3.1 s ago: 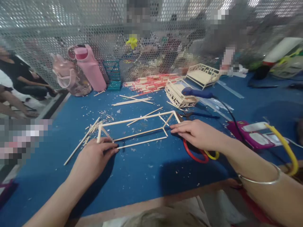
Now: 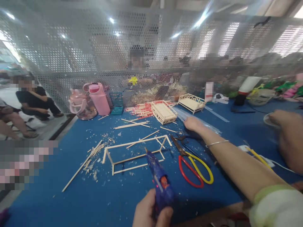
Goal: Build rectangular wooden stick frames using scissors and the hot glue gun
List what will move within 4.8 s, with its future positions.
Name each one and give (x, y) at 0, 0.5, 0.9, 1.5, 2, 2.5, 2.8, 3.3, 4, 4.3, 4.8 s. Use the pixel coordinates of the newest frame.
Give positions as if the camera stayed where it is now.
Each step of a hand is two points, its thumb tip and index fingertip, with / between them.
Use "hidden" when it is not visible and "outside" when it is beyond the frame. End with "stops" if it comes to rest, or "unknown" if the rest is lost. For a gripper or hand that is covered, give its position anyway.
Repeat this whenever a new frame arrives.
blue hot glue gun: hidden (157, 165) (155, 165) (157, 171) (159, 172) (168, 165) (172, 163) (215, 168) (181, 163) (198, 159) (195, 153)
translucent glue stick: hidden (195, 185) (199, 188) (206, 201) (207, 200) (215, 212) (230, 204) (252, 180) (208, 224) (245, 204) (247, 175)
rectangular wooden stick frame: (138, 153) (138, 153) (138, 153) (138, 153) (138, 153) (138, 153) (138, 153) (138, 153) (138, 153) (138, 153) (137, 145)
right hand: (179, 119)/(181, 117) (209, 194)/(194, 191) (211, 193)/(197, 191) (213, 202)/(198, 202) (214, 208)/(204, 199) outside/(194, 220) (192, 213)/(183, 190) (204, 176)/(200, 169) (185, 172)/(176, 154) (188, 166)/(185, 156) (185, 165)/(182, 161)

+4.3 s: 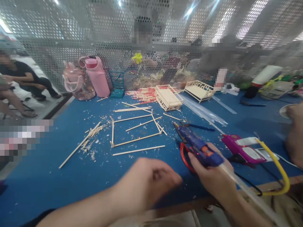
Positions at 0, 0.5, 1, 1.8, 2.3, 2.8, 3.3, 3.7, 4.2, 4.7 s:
blue hot glue gun: (198, 146) (196, 142) (199, 143) (187, 104) (203, 102) (200, 104) (205, 103) (186, 113) stops
translucent glue stick: (249, 192) (259, 165) (268, 168) (237, 113) (256, 123) (243, 119) (244, 117) (228, 123) (230, 126) (228, 124)
rectangular wooden stick frame: (135, 129) (136, 128) (137, 128) (136, 140) (137, 138) (137, 138) (137, 138) (137, 138) (137, 132) (136, 129)
long wooden stick: (139, 150) (139, 150) (139, 150) (139, 150) (139, 150) (139, 150) (139, 150) (139, 150) (146, 148) (146, 153)
long wooden stick: (143, 124) (143, 124) (143, 124) (143, 124) (143, 124) (147, 111) (143, 113) (141, 114) stops
short wooden stick: (162, 129) (162, 129) (162, 129) (162, 129) (162, 129) (162, 129) (165, 118) stops
left hand: (174, 169)/(172, 182) (119, 128)/(112, 128) (118, 131)/(109, 139) (111, 135)/(103, 141) (147, 122)/(145, 121) (152, 108)/(153, 108) (162, 112)/(166, 112) (125, 136)/(122, 135) (131, 144)/(128, 148) (141, 157)/(139, 159)
right hand: (190, 153)/(188, 142) (188, 151)/(184, 147) (190, 153)/(188, 154) (176, 110)/(176, 112) (188, 105)/(186, 110) (186, 108)/(184, 112) (190, 108)/(186, 111) (174, 122)/(175, 121) stops

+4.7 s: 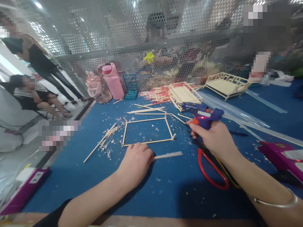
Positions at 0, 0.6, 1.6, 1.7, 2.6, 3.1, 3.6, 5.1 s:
blue hot glue gun: (203, 115) (195, 118) (254, 201) (247, 198) (184, 180) (183, 179) (184, 179) (206, 143)
translucent glue stick: (265, 130) (254, 132) hidden hidden (264, 187) (257, 184) (258, 185) outside
rectangular wooden stick frame: (148, 131) (148, 132) (153, 126) (151, 117) (165, 105) (175, 102) (174, 102) (134, 151)
long wooden stick: (157, 157) (151, 168) stops
left hand: (153, 159)/(151, 161) (128, 135)/(126, 132) (129, 143)/(131, 144) (131, 144)/(132, 146) (139, 155)/(141, 157) (139, 158)/(141, 159) (139, 158)/(141, 159) (141, 197)/(143, 202)
right hand: (189, 124)/(189, 125) (183, 127)/(185, 127) (234, 201)/(217, 206) (231, 198)/(214, 203) (181, 189)/(178, 198) (182, 188)/(183, 202) (181, 190)/(188, 208) (202, 153)/(196, 142)

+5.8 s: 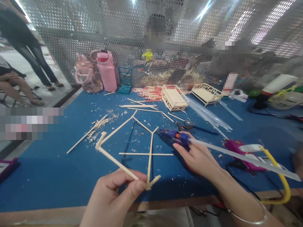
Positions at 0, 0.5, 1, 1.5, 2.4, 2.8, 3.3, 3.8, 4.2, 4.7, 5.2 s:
blue hot glue gun: (177, 137) (175, 137) (175, 137) (177, 136) (190, 84) (179, 95) (185, 99) stops
translucent glue stick: (241, 157) (238, 155) (237, 155) (239, 155) (207, 116) hidden hidden hidden hidden hidden hidden
rectangular wooden stick frame: (130, 145) (130, 145) (130, 145) (131, 145) (125, 129) (133, 120) (150, 122) (154, 123) (148, 139) stops
long wooden stick: (146, 154) (146, 154) (146, 154) (146, 154) (146, 154) (146, 154) (146, 153) (173, 132) (178, 136) (152, 167) (146, 153)
left hand: (147, 178)/(149, 182) (148, 178)/(149, 186) (147, 178)/(148, 186) (146, 177)/(149, 186) (116, 146)/(118, 149) (118, 135)/(116, 134) (126, 134)/(125, 134) (128, 140)/(129, 134) (122, 143)/(120, 135) (119, 168)/(124, 163) (114, 154)/(116, 145)
right hand: (175, 143)/(173, 135) (174, 142)/(171, 136) (174, 142)/(172, 135) (175, 142)/(173, 135) (188, 89)/(191, 84) (176, 99)/(179, 97) (159, 152)/(162, 158) (192, 145)/(188, 147) (201, 146)/(198, 151) (183, 168)/(176, 170) (174, 155)/(170, 159)

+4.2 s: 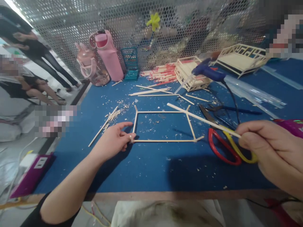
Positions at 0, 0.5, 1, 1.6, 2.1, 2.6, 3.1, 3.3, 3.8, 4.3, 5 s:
long wooden stick: (208, 123) (174, 162) (164, 145) (164, 143) (164, 144) (165, 144) (176, 141) (174, 137) (174, 136) (171, 137) (169, 137)
left hand: (136, 133)/(133, 125) (135, 161)/(140, 155) (129, 145)/(130, 136) (134, 141)/(136, 138) (133, 142)/(136, 138) (135, 142)/(134, 133) (164, 141)/(169, 140) (160, 138)/(168, 137) (159, 136)/(167, 136) (157, 137)/(166, 137) (158, 136)/(165, 137)
right hand: (242, 132)/(235, 138) (213, 159)/(204, 161) (198, 144)/(193, 148) (194, 142)/(191, 147) (193, 141)/(191, 146) (192, 141)/(191, 146) (189, 139)/(186, 140) (211, 139)/(210, 121) (208, 140)/(197, 131) (207, 140)/(193, 133) (196, 141)/(192, 130)

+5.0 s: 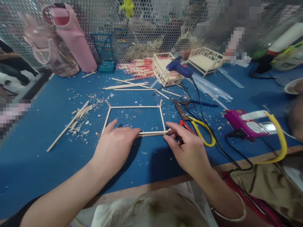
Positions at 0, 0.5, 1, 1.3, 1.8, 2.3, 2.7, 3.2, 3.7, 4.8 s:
long wooden stick: (141, 133) (140, 134) (138, 136) (135, 137) (135, 136) (135, 136) (135, 137) (136, 136) stops
left hand: (132, 133)/(140, 133) (132, 135)/(139, 134) (120, 138)/(123, 125) (94, 140)/(96, 132) (100, 138)/(105, 133) (101, 138)/(104, 132) (102, 140)/(110, 136) (100, 137)/(109, 136) (102, 136)/(109, 135) (103, 137)/(109, 135)
right hand: (167, 134)/(164, 125) (166, 131)/(161, 134) (164, 131)/(160, 137) (164, 133)/(161, 138) (163, 133)/(160, 138) (164, 133)/(159, 138) (164, 134)/(159, 138) (163, 135)/(159, 133) (169, 129)/(168, 129) (166, 132)/(166, 130)

